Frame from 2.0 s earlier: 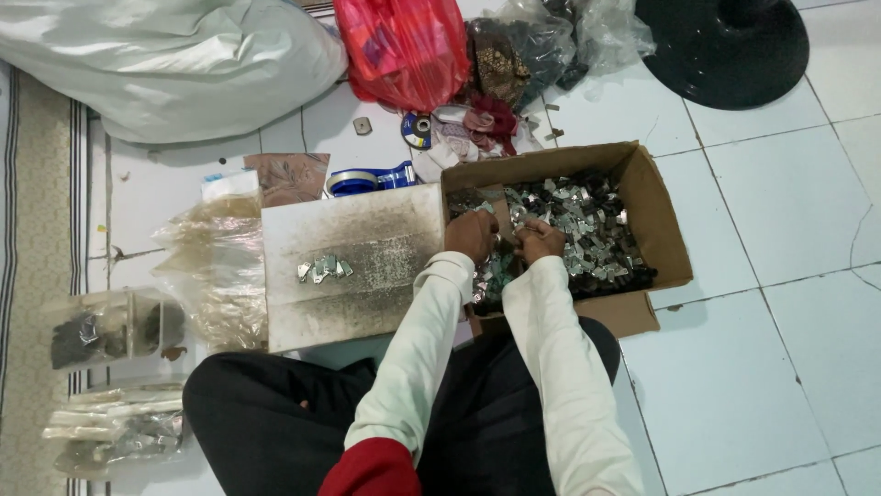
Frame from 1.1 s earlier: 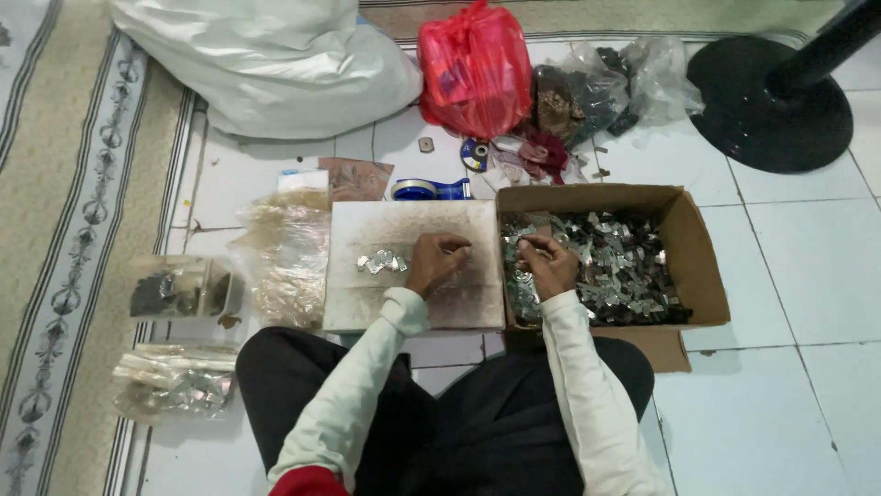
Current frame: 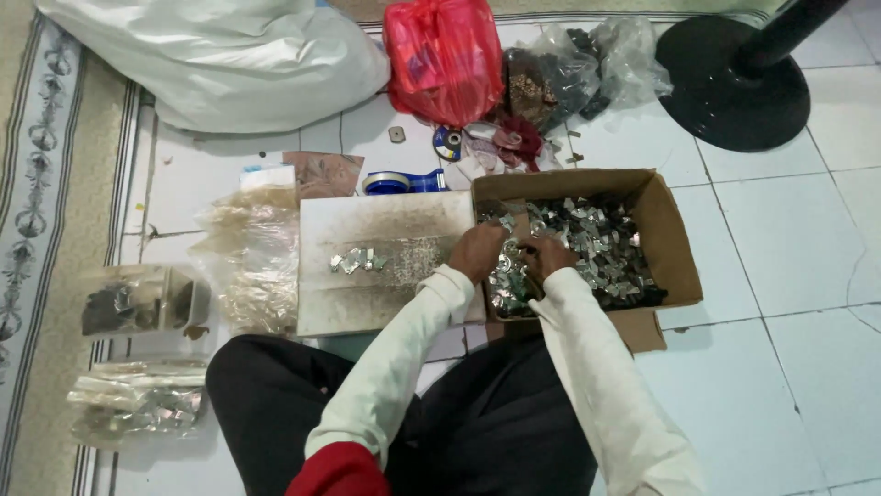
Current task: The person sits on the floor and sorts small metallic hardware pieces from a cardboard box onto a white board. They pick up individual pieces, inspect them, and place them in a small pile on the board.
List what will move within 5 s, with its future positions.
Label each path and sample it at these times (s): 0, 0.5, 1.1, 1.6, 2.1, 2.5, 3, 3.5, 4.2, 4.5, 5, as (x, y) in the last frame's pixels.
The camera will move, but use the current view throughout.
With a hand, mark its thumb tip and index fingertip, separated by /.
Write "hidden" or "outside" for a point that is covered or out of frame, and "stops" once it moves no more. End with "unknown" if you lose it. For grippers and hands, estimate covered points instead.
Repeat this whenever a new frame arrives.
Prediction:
small silver metal piece: hidden hidden hidden (441, 227) (378, 246) hidden hidden hidden hidden hidden hidden
small silver metal piece: hidden hidden (527, 234) (493, 221) (391, 249) hidden hidden hidden hidden hidden hidden
small silver metal piece: hidden hidden hidden hidden hidden hidden hidden hidden hidden (514, 228) (424, 238)
small silver metal piece: hidden hidden hidden hidden hidden hidden hidden hidden hidden (530, 242) (460, 233)
left hand: (498, 243)/(501, 247) (494, 238)/(495, 249) (506, 231)/(503, 234) (441, 226)/(442, 223) (378, 248)/(379, 243) (401, 237)/(401, 231) (498, 241)/(498, 248) (493, 250)/(489, 258) (501, 242)/(498, 249) (509, 234)/(514, 232) (421, 245)/(425, 229)
right hand: (530, 254)/(519, 245) (511, 249)/(510, 246) (527, 233)/(525, 226) (488, 219)/(495, 214) (400, 253)/(398, 244) (455, 232)/(453, 219) (514, 256)/(512, 253) (507, 259)/(509, 262) (528, 262)/(517, 253) (530, 246)/(530, 238) (458, 241)/(464, 225)

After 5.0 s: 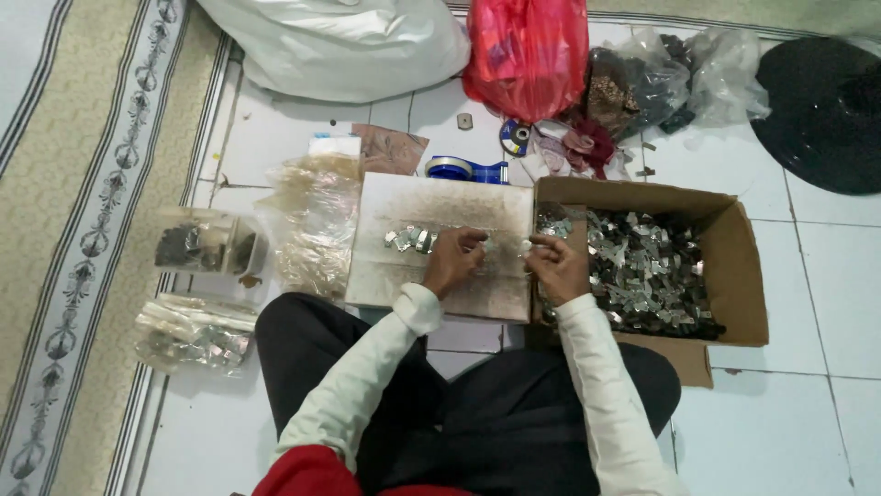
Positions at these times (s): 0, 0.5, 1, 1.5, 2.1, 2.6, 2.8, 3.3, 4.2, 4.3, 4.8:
small silver metal piece: (486, 244) (429, 237) hidden hidden hidden hidden hidden hidden hidden hidden hidden
small silver metal piece: (526, 245) (457, 243) hidden hidden hidden hidden hidden hidden hidden hidden hidden
small silver metal piece: hidden hidden hidden hidden hidden hidden hidden (579, 224) (427, 237) (423, 237) hidden
left hand: (482, 250)/(489, 234) (429, 240)/(425, 230) (539, 263)/(546, 261) (566, 274)/(563, 276) (573, 252)/(570, 255) (567, 233)/(571, 228) (565, 234)/(570, 231) (578, 237)/(580, 230) (425, 237)/(426, 231) (423, 238)/(418, 232) (550, 263)/(550, 268)
right hand: (523, 253)/(531, 237) (460, 249)/(458, 234) (574, 274)/(567, 266) (597, 281)/(596, 276) (595, 274)/(586, 267) (579, 284)/(580, 281) (576, 282)/(571, 270) (600, 267)/(596, 259) (449, 247)/(451, 241) (448, 248)/(452, 240) (547, 279)/(549, 276)

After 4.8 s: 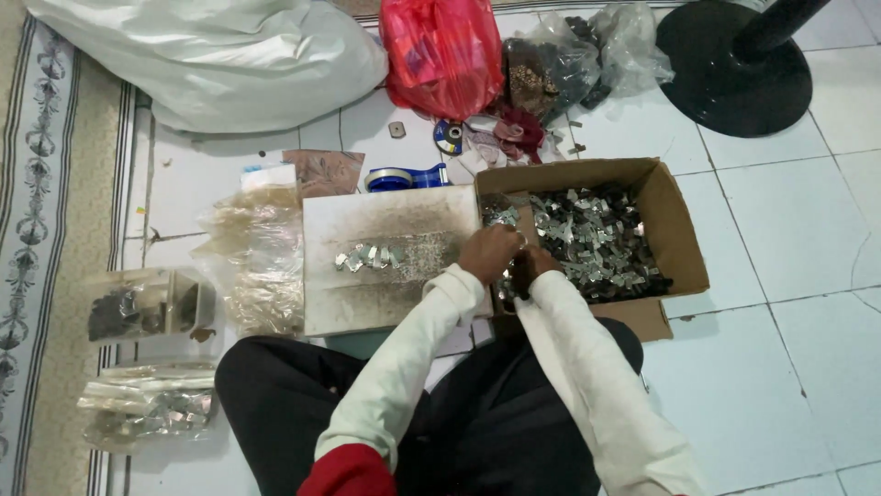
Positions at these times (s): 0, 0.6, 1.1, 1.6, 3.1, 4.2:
small silver metal piece: hidden hidden hidden (527, 242) (425, 245) hidden
left hand: (512, 247)/(513, 252) (497, 253)/(495, 262) (502, 253)/(499, 259) (505, 247)/(500, 250) (388, 240)/(390, 233) (501, 228)/(501, 237)
right hand: (514, 263)/(515, 260) (514, 279)/(513, 273) (524, 255)/(519, 252) (529, 246)/(529, 237) (427, 248)/(425, 241) (525, 248)/(523, 255)

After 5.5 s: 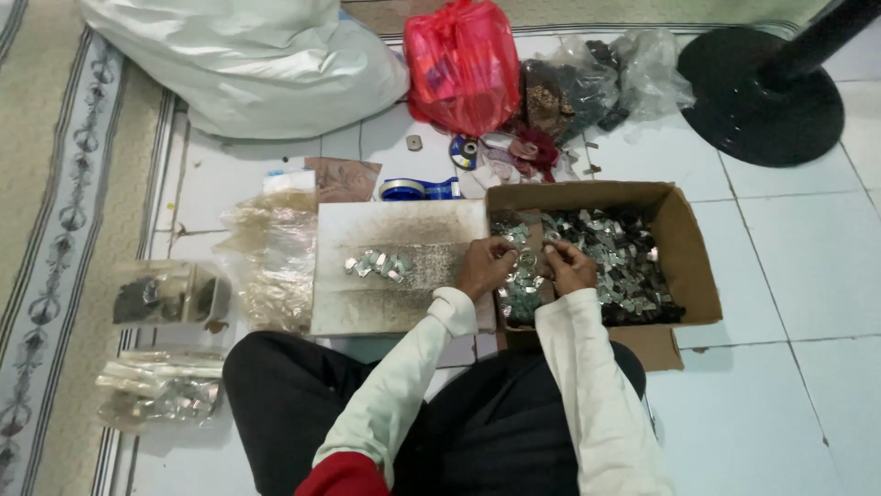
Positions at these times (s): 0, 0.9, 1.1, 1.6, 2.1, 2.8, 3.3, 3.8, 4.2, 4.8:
small silver metal piece: (516, 251) (385, 255) hidden hidden hidden hidden hidden hidden hidden hidden
small silver metal piece: (548, 248) (438, 256) hidden hidden hidden hidden hidden hidden hidden hidden
small silver metal piece: hidden hidden hidden hidden hidden hidden (524, 235) (417, 262) (412, 254) hidden
small silver metal piece: hidden hidden hidden hidden hidden hidden (550, 236) (446, 266) (454, 262) hidden
left hand: (511, 252)/(515, 247) (391, 261)/(385, 245) (449, 258)/(455, 245) (524, 244)/(523, 254) (529, 245)/(524, 250) (538, 224)/(540, 221) (525, 249)/(523, 228) (415, 266)/(416, 256) (417, 255)/(410, 247) (533, 250)/(534, 252)
right hand: (547, 246)/(548, 242) (440, 260)/(437, 248) (516, 250)/(514, 238) (549, 267)/(540, 252) (549, 253)/(542, 246) (550, 254)/(546, 256) (550, 241)/(551, 227) (445, 270)/(444, 260) (453, 264)/(456, 257) (555, 254)/(544, 245)

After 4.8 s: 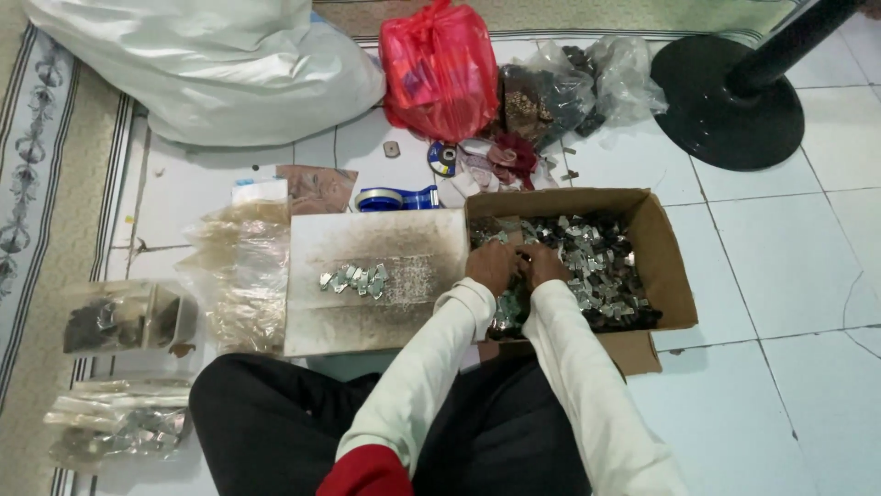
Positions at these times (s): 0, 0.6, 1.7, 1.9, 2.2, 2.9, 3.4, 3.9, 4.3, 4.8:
small silver metal piece: hidden hidden (452, 270) (441, 267) (387, 268) hidden hidden hidden hidden hidden
small silver metal piece: hidden hidden hidden (500, 249) (410, 278) hidden hidden hidden hidden hidden
left hand: (503, 257)/(503, 259) (494, 254)/(497, 266) (446, 263)/(449, 253) (437, 269)/(443, 260) (383, 270)/(390, 262) (469, 256)/(475, 252) (484, 249)/(484, 259) (478, 250)/(480, 260) (487, 247)/(485, 248) (438, 262)/(437, 254)
right hand: (524, 262)/(513, 252) (512, 255)/(512, 254) (518, 264)/(523, 245) (496, 252)/(501, 247) (411, 282)/(410, 273) (526, 261)/(518, 253) (507, 274)/(502, 263) (494, 269)/(493, 267) (504, 269)/(503, 260) (490, 258)/(497, 249)

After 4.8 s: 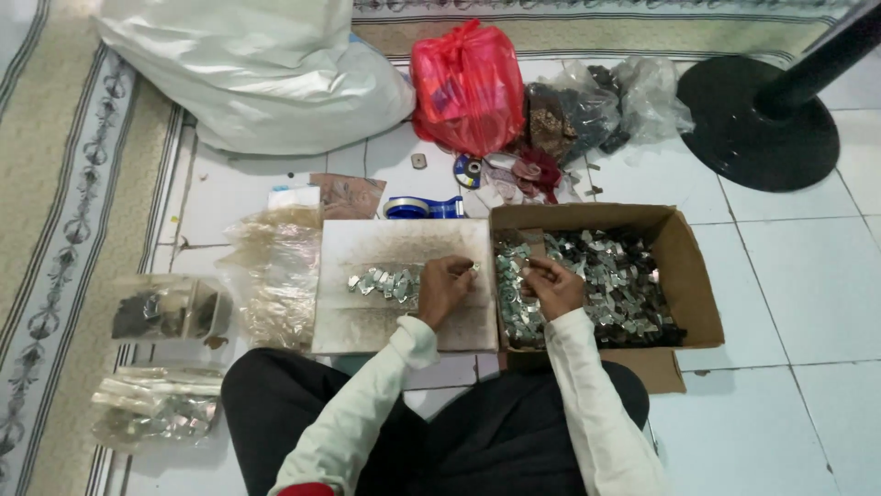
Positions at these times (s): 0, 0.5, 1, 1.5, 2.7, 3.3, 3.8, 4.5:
small silver metal piece: (475, 267) (403, 278) hidden hidden hidden hidden hidden hidden
small silver metal piece: (526, 267) (432, 282) hidden hidden hidden hidden hidden hidden
small silver metal piece: hidden hidden hidden hidden hidden (505, 267) (428, 270) hidden
small silver metal piece: hidden hidden hidden hidden hidden (556, 253) (455, 263) hidden
left hand: (472, 273)/(471, 264) (402, 281)/(403, 275) (454, 271)/(454, 264) (536, 271)/(533, 281) (552, 259)/(553, 260) (506, 270)/(504, 259) (428, 278)/(428, 268) (546, 258)/(547, 256)
right hand: (523, 270)/(529, 262) (433, 286)/(434, 278) (508, 264)/(510, 259) (557, 279)/(555, 280) (565, 278)/(556, 273) (553, 252)/(558, 245) (457, 268)/(456, 257) (569, 257)/(565, 248)

